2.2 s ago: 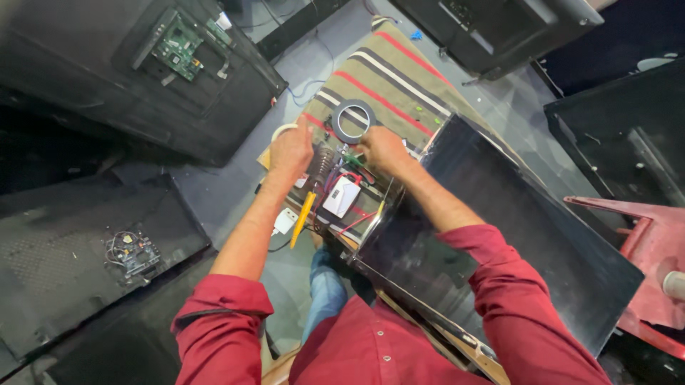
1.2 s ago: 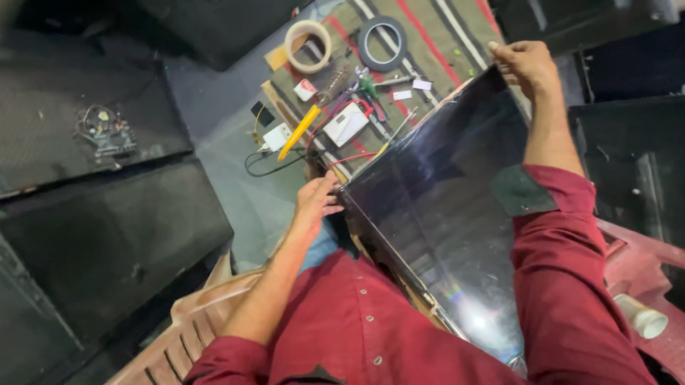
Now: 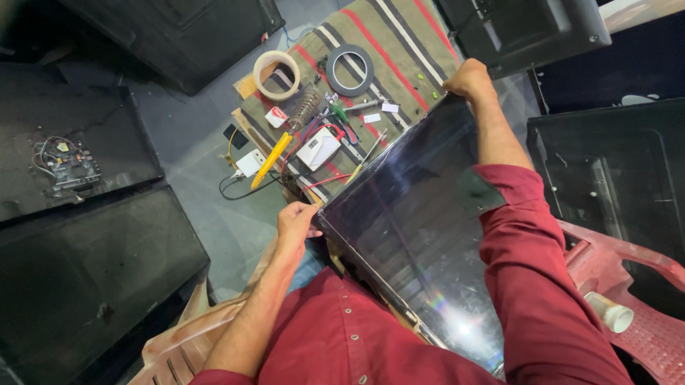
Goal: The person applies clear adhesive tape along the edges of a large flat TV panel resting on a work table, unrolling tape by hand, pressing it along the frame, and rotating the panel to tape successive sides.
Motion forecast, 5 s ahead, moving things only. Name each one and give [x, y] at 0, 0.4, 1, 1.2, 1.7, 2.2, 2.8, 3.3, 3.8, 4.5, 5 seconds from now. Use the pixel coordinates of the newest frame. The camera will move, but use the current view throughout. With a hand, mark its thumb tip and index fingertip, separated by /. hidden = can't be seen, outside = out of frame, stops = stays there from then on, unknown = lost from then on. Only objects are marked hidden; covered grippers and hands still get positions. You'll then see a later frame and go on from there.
cut strip of clear tape: [382, 148] [381, 148] [381, 150] [385, 149] [392, 144] [389, 149] [381, 152] [400, 144] [398, 147] [392, 150] [392, 150]
left hand: [315, 205]/[315, 211] [314, 205]/[316, 209] [315, 207]/[320, 213] [314, 209]/[317, 207] [335, 198]/[333, 195] [331, 202]/[328, 201] [308, 200]/[305, 204] [343, 194]/[342, 191] [340, 196]/[339, 196] [340, 193]/[332, 199] [338, 194]/[329, 202]
right hand: [438, 83]/[457, 77] [444, 87]/[452, 81] [449, 90]/[451, 94] [458, 81]/[457, 88] [335, 202]/[328, 188] [393, 161]/[386, 140] [435, 83]/[442, 96] [461, 76]/[450, 92] [459, 91]/[457, 93] [376, 169]/[384, 164] [417, 127]/[422, 124]

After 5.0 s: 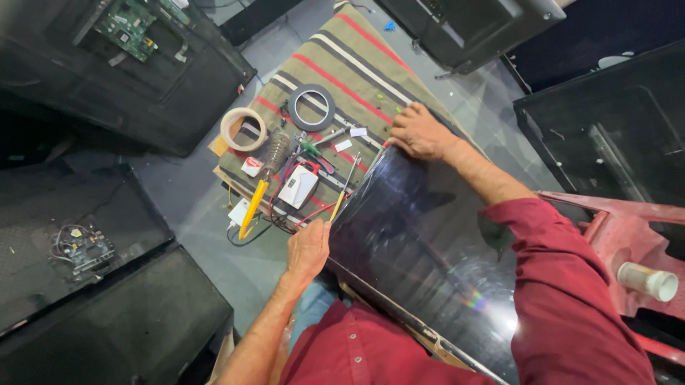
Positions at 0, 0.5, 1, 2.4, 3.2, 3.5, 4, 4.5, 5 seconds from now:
roll of clear adhesive tape: [244, 129] [244, 129] [244, 129] [242, 130] [425, 213] [479, 263] [504, 303] [557, 358] [620, 346]
left hand: [328, 225]/[321, 234] [319, 241]/[312, 248] [312, 243]/[313, 250] [249, 108]/[246, 110] [424, 198]/[428, 189] [457, 231]/[454, 226] [494, 270]/[493, 263] [560, 323]/[563, 318] [608, 343]/[595, 324]
right hand: [388, 144]/[392, 140] [414, 98]/[413, 102] [426, 93]/[424, 105] [339, 194]/[337, 193] [400, 217]/[414, 186] [466, 270]/[461, 259] [497, 293]/[491, 283] [561, 323]/[568, 314] [615, 302]/[612, 294]

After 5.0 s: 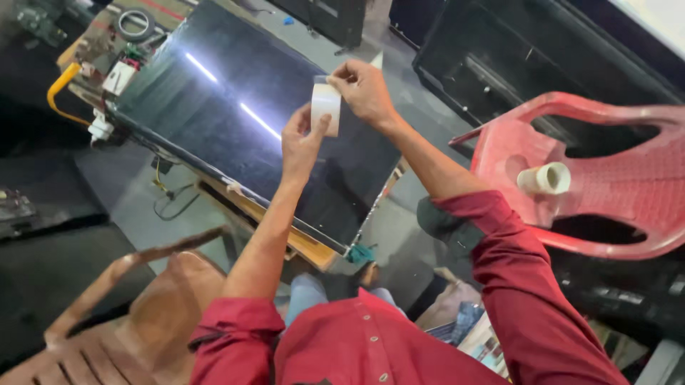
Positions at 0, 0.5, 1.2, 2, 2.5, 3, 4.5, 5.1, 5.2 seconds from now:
roll of clear adhesive tape: [325, 110] [355, 125] [365, 88] [326, 51] [316, 27] [312, 32] [312, 37] stops
left hand: [327, 119]/[319, 108] [356, 126]/[354, 124] [366, 85]/[366, 98] [329, 41]/[334, 60] [314, 16]/[313, 33] [309, 19]/[312, 36] [310, 25]/[311, 40] stops
right hand: [330, 83]/[334, 82] [351, 92]/[355, 95] [327, 39]/[333, 43] outside outside [206, 4]/[213, 2] [208, 4]/[213, 8] [214, 12]/[213, 12] [216, 14]/[213, 12]

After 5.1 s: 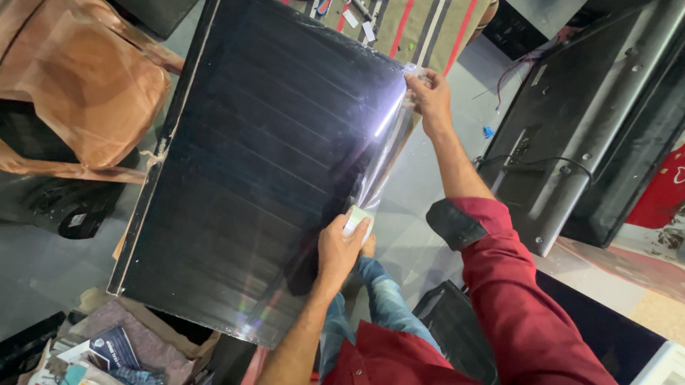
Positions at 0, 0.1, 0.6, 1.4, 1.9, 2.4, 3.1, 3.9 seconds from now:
left hand: [368, 220]/[358, 222] [369, 220]/[359, 220] [369, 220]/[359, 220] [368, 221]/[358, 224] [367, 222]/[357, 224] [364, 219]/[354, 226] [359, 218]/[350, 224] [386, 91]/[402, 75]
right hand: [408, 77]/[417, 71] [405, 80]/[416, 71] [407, 74]/[408, 66] [419, 57]/[409, 70] [406, 74]/[404, 77] [395, 99]/[400, 96] [366, 236]/[381, 224] [355, 232]/[351, 231]

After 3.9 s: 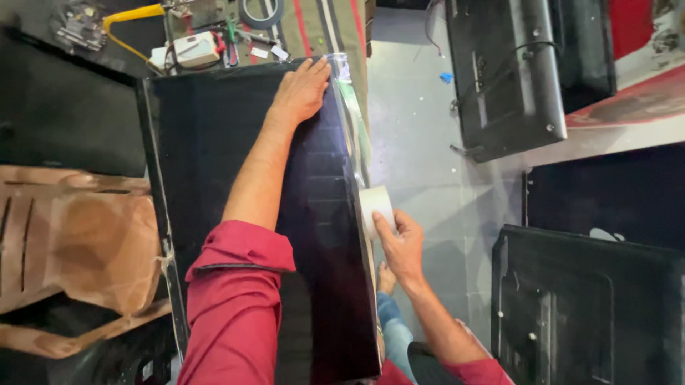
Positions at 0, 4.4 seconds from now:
roll of clear adhesive tape: [376, 211] outside
left hand: [327, 84]/[331, 64] [324, 93]/[345, 68]
right hand: [377, 215]/[374, 218] outside

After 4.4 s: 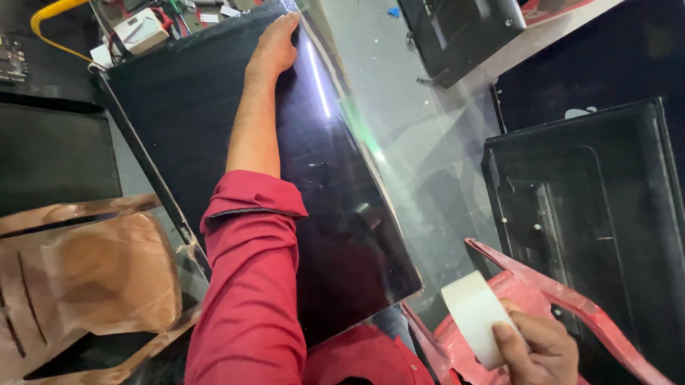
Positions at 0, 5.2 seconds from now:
roll of clear adhesive tape: [482, 319] [435, 303]
right hand: [499, 323]/[484, 316] [422, 297]/[434, 312]

